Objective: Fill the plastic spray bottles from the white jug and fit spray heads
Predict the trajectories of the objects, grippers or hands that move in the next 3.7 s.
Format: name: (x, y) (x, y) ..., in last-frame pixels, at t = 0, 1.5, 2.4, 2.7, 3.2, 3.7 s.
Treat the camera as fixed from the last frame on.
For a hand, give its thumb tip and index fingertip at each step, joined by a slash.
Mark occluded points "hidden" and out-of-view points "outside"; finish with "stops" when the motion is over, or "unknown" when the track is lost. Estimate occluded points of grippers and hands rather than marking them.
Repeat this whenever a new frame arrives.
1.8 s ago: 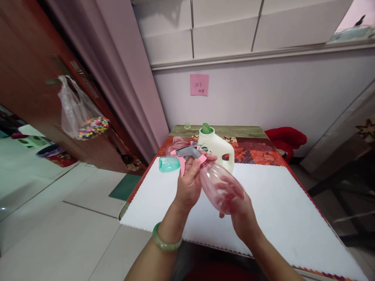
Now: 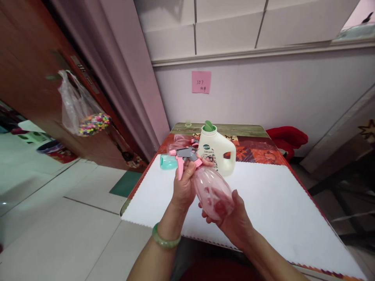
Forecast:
translucent pink plastic bottle: (213, 192) (166, 171) (172, 155) (176, 157) stops
grey and pink spray head with tube: (187, 155) (187, 175) (191, 161) stops
left hand: (195, 160)/(201, 159) (167, 181)/(159, 159) (174, 162)/(169, 150) (171, 165)/(158, 157) (173, 178)/(168, 172) (253, 159)/(243, 149)
right hand: (230, 187)/(206, 190) (222, 196)/(223, 197) (221, 194)/(222, 196) (233, 191)/(234, 189) (264, 199)/(277, 187) (267, 199)/(279, 190)

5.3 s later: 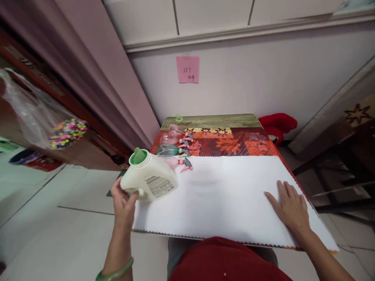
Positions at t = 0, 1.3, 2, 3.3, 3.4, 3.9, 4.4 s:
translucent pink plastic bottle: (170, 162) (170, 162) (170, 162) (194, 171) (217, 171) (216, 175) (212, 174)
grey and pink spray head with tube: (186, 163) (186, 163) (186, 163) (207, 155) (213, 154) (223, 156) (215, 158)
left hand: (140, 188)/(124, 177) (214, 178)/(214, 183) (222, 137)/(224, 160) (208, 159)/(211, 154) (214, 158)/(216, 153) (220, 179)/(205, 163) (220, 177)/(209, 163)
right hand: (267, 194)/(279, 183) (247, 164)/(246, 170) unknown

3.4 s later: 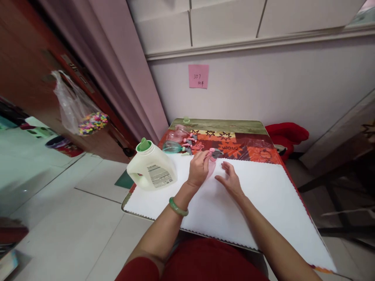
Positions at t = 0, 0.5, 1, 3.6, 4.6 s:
grey and pink spray head with tube: (209, 152) (219, 156) (211, 157) (214, 158) (214, 158)
left hand: (209, 156)/(212, 152) (215, 178)/(203, 161) (217, 177)/(207, 163) stops
right hand: (216, 174)/(222, 164) (213, 162)/(216, 161) (205, 159)/(214, 159) (208, 163)/(213, 159) (210, 163)/(210, 159)

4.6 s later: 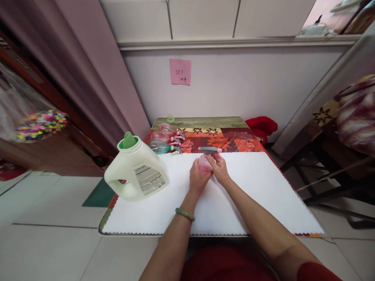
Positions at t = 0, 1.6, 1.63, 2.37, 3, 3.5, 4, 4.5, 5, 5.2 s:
grey and pink spray head with tube: (210, 151) (210, 146) (210, 146) (208, 145) (212, 140) (235, 122) (235, 128) (263, 128) (254, 165) (253, 164)
right hand: (206, 156)/(205, 153) (204, 155)/(205, 155) (204, 155)/(204, 155) (206, 153)/(208, 151) (210, 147)/(213, 144) (229, 131)/(234, 130) (229, 137)/(235, 136) (259, 135)/(259, 135) (256, 168)/(255, 169) (256, 165)/(255, 169)

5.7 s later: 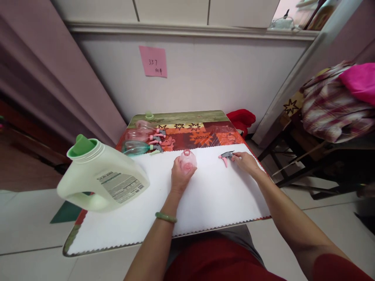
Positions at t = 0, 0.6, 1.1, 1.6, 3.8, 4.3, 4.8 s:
translucent pink plastic bottle: (187, 162) (188, 163) (188, 162) (191, 150) (189, 155) stops
white jug with green spout: (104, 177) (104, 177) (104, 177) (104, 177) (109, 178) (126, 179) (133, 173)
left hand: (194, 168)/(182, 158) (195, 168)/(182, 158) (195, 168)/(181, 158) (198, 156)/(185, 147) (82, 185)/(75, 182) (103, 178)/(100, 177) (113, 172)/(112, 171)
right hand: (232, 158)/(231, 161) (197, 154)/(195, 156) (199, 157)/(196, 156) (204, 154)/(200, 152) (192, 160)/(200, 150) (195, 159)/(202, 149) (157, 169)/(166, 150)

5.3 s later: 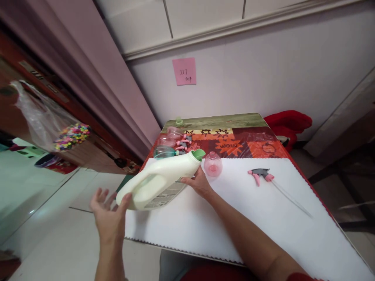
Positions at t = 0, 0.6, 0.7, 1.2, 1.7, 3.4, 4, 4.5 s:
white jug with green spout: (159, 182) (159, 179) (159, 180) (157, 177) (156, 177) stops
left hand: (134, 190)/(107, 183) (157, 199)/(150, 185) (157, 198)/(148, 185) (157, 193)/(144, 179) (156, 192)/(142, 177) unknown
right hand: (180, 180)/(187, 164) (182, 179)/(189, 163) (183, 178)/(189, 162) (186, 175)/(190, 163) (186, 174)/(189, 164) stops

